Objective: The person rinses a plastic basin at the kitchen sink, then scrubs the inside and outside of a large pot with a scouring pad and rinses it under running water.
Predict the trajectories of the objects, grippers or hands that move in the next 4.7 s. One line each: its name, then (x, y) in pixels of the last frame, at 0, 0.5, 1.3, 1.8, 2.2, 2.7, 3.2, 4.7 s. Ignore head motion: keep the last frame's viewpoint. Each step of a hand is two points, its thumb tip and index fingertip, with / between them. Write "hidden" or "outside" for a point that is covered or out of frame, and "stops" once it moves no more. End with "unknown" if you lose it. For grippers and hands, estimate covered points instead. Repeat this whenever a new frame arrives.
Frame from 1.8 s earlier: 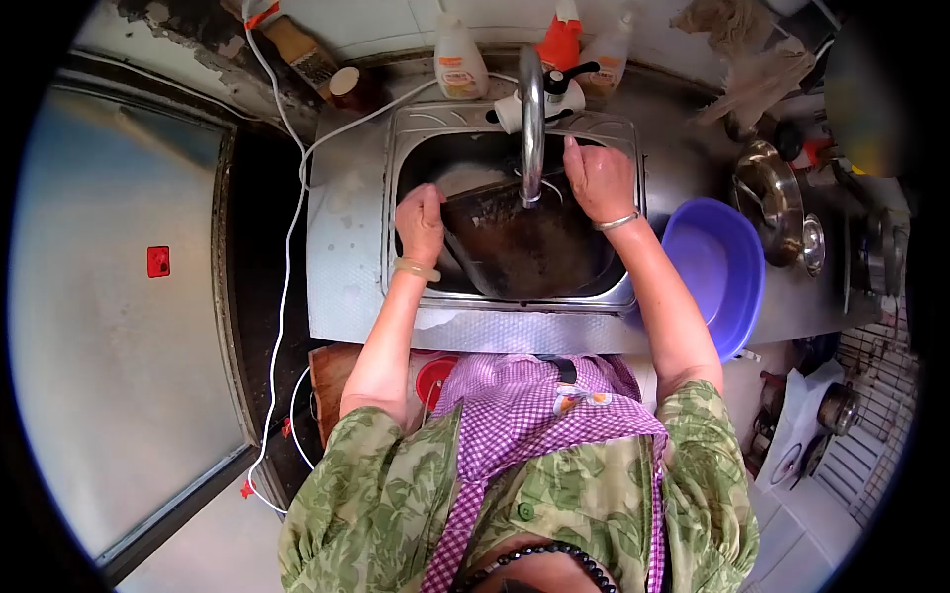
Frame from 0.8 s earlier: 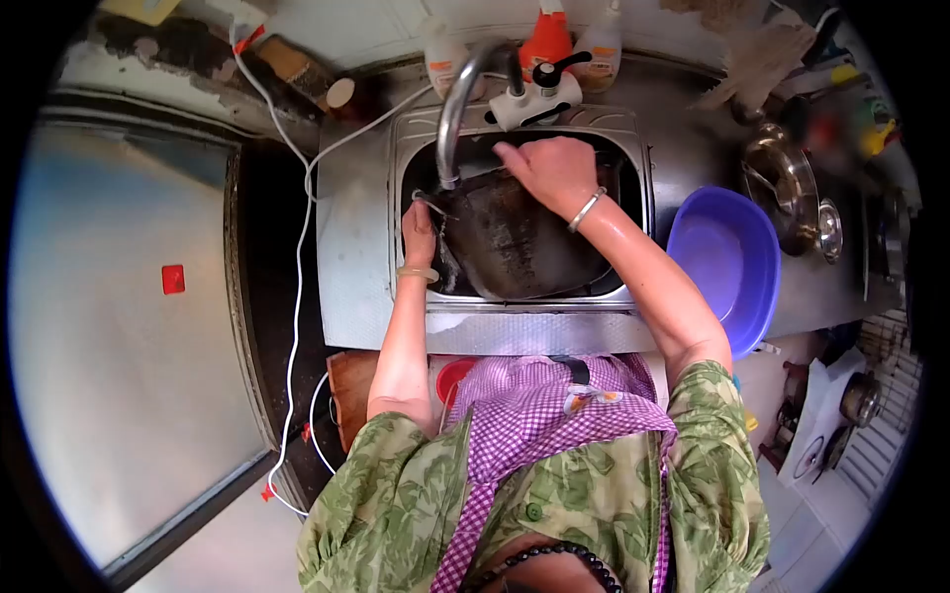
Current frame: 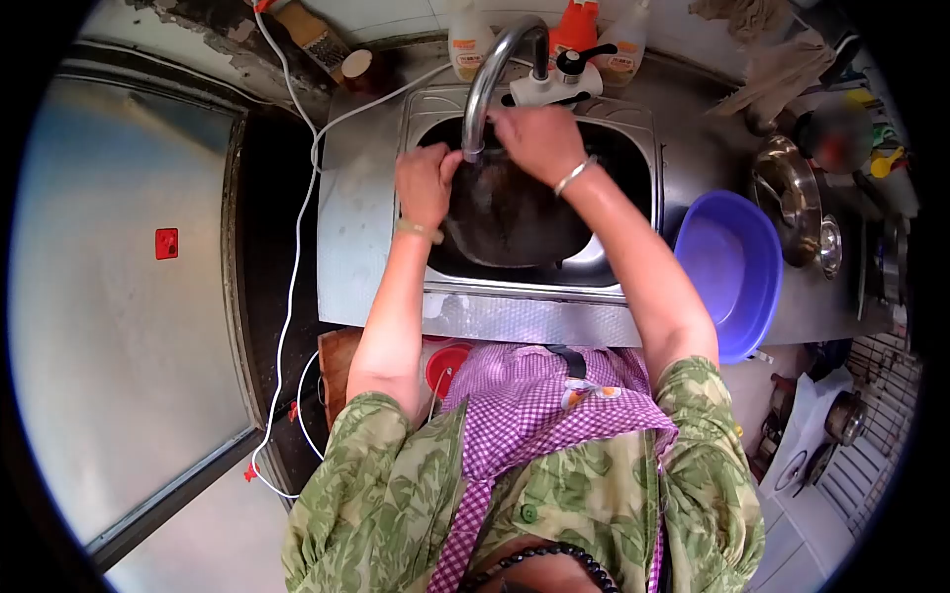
large metal pot with blackened exterior: (514, 208) (505, 222) (524, 194) (528, 196) (531, 182) (519, 190) (530, 179) (517, 188)
left hand: (463, 153)/(445, 164) (441, 196)/(435, 202) (458, 143)/(443, 150) (430, 175)/(434, 192) (451, 132)/(444, 137) (422, 154)/(422, 179) (461, 139)/(444, 150) (428, 137)/(422, 153)
right hand: (496, 116)/(510, 131) (521, 166)/(536, 180) (589, 119)/(586, 142) (530, 95)/(555, 118) (550, 80)/(559, 92) (517, 106)/(552, 118) (486, 122)/(490, 110) (583, 114)/(579, 118)

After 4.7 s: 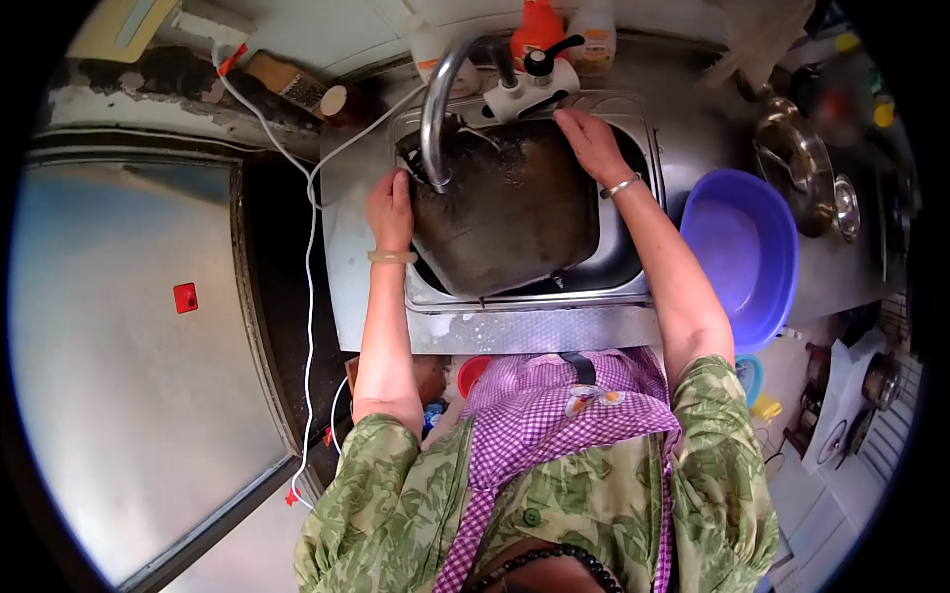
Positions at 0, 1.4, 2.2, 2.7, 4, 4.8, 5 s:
large metal pot with blackened exterior: (502, 205) (513, 220) (519, 241) (499, 236) (470, 255) (484, 267) (489, 258)
left hand: (404, 169)/(404, 184) (410, 149)/(431, 144) (405, 192)/(426, 198) (398, 213)/(386, 208) (367, 292)/(372, 290) (335, 328)/(338, 351) (342, 326)/(347, 351)
right hand: (556, 116)/(556, 120) (615, 182)/(609, 182) (492, 201)/(532, 193) (514, 266)/(546, 254) (583, 252)/(579, 252) (568, 290)/(561, 276) (578, 279)/(575, 259)

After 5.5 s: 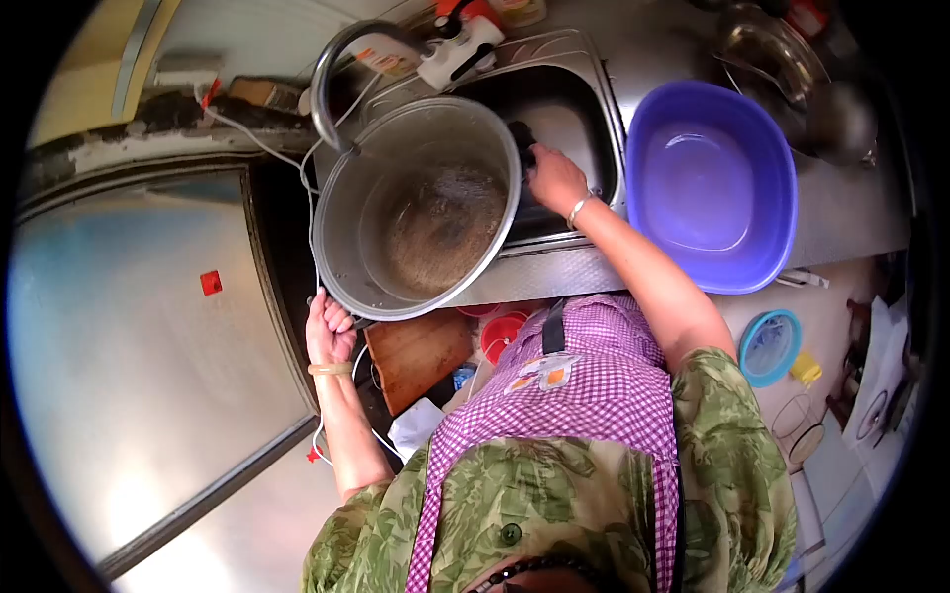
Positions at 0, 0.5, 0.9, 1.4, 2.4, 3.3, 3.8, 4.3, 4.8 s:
large metal pot with blackened exterior: (419, 211) (401, 221) (365, 241) (342, 265) (348, 271) stops
steel wool scouring pad: (522, 145) (494, 125) (463, 104) (423, 169) (437, 185) (362, 279) (406, 124) (348, 255) (408, 139)
left hand: (319, 288)/(322, 309) (317, 301)/(325, 315) (316, 303)/(324, 320) (318, 314)/(327, 327) (320, 319)/(330, 332) (326, 314)/(335, 327) stops
right hand: (532, 172)/(534, 151) (530, 144)/(530, 124) (473, 107)/(464, 73) (450, 190)/(433, 186) (475, 205)/(464, 192) (380, 284)/(349, 271) (422, 134)/(399, 116) (331, 251)/(349, 238) (438, 150)/(413, 155)

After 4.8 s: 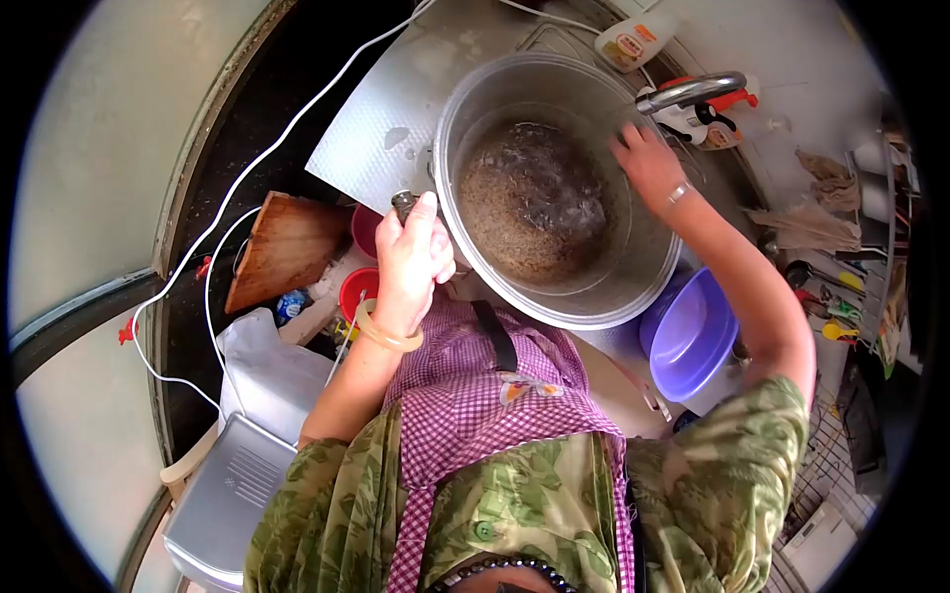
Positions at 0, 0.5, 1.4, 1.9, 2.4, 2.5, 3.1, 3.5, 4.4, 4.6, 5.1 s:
large metal pot with blackened exterior: (558, 191) (560, 187) (593, 196) (593, 200) (590, 195) (594, 193) (624, 222) (646, 232) (545, 204) (532, 216) (608, 259)
steel wool scouring pad: (629, 133) (473, 174) hidden hidden hidden hidden (581, 197) (581, 197) (581, 197) (581, 197) hidden
black faucet lever: (717, 119) (717, 119) (717, 119) (712, 121) (720, 140) stops
left hand: (426, 195)/(429, 227) (431, 205)/(434, 238) (435, 210)/(440, 243) (433, 218)/(438, 246) (470, 201)/(472, 232) (508, 172)/(506, 204) (847, 193)/(836, 193) (853, 265)/(838, 259) (409, 85)/(445, 135) (352, 120)/(388, 153) (398, 166)/(408, 194)
right hand: (635, 166)/(610, 140) (484, 189)/(469, 165) (704, 198)/(716, 179) (711, 136)/(715, 128) (651, 211)/(657, 202) (640, 219)/(646, 210) (564, 236)/(556, 226) (555, 230)/(544, 219) (577, 233)/(582, 204) (584, 245)/(582, 221) (666, 294)/(657, 274)

